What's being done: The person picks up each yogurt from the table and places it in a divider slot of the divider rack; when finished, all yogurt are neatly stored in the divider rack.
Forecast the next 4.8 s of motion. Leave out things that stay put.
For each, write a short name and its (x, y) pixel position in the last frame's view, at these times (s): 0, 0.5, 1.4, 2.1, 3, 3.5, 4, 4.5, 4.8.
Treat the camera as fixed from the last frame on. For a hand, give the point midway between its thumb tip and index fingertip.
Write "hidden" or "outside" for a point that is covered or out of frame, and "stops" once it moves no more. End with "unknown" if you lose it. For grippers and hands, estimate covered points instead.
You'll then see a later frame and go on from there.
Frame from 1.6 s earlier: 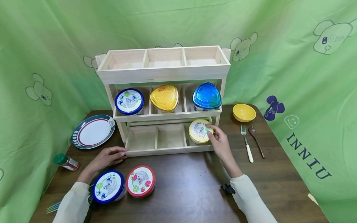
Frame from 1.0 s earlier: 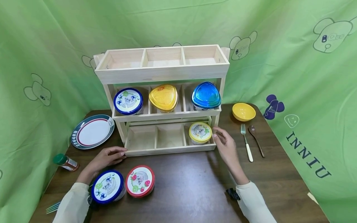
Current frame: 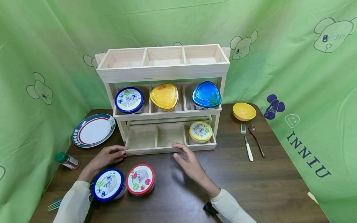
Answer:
strawberry yogurt cup with red-rimmed lid: (141, 180) (141, 180) (139, 188) (174, 179) (197, 152) (197, 140) (185, 137) (173, 136) (171, 131)
right hand: (175, 152) (153, 169) (144, 185) (180, 176) (206, 150) (205, 140) (193, 137) (181, 136) (178, 131)

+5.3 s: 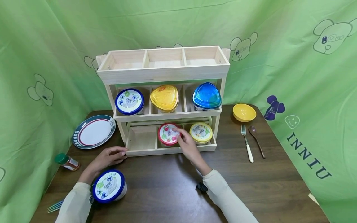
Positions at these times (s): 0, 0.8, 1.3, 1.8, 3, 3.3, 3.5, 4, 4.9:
blueberry yogurt cup with blue-rimmed lid: (109, 186) (109, 186) (109, 186) (109, 186) (108, 194) (123, 202) (137, 196) (164, 166) (155, 146)
right hand: (177, 133) (175, 144) (144, 167) (124, 181) (113, 191) (128, 195) (142, 190) (170, 163) (162, 144)

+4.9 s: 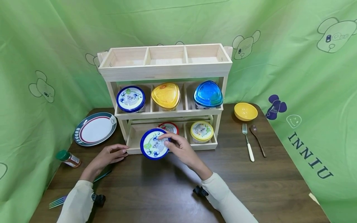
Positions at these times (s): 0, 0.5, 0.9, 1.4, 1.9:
blueberry yogurt cup with blue-rimmed lid: (156, 144) (144, 138) (139, 131) stops
right hand: (163, 142) (151, 136) (146, 130) (145, 132) (144, 138)

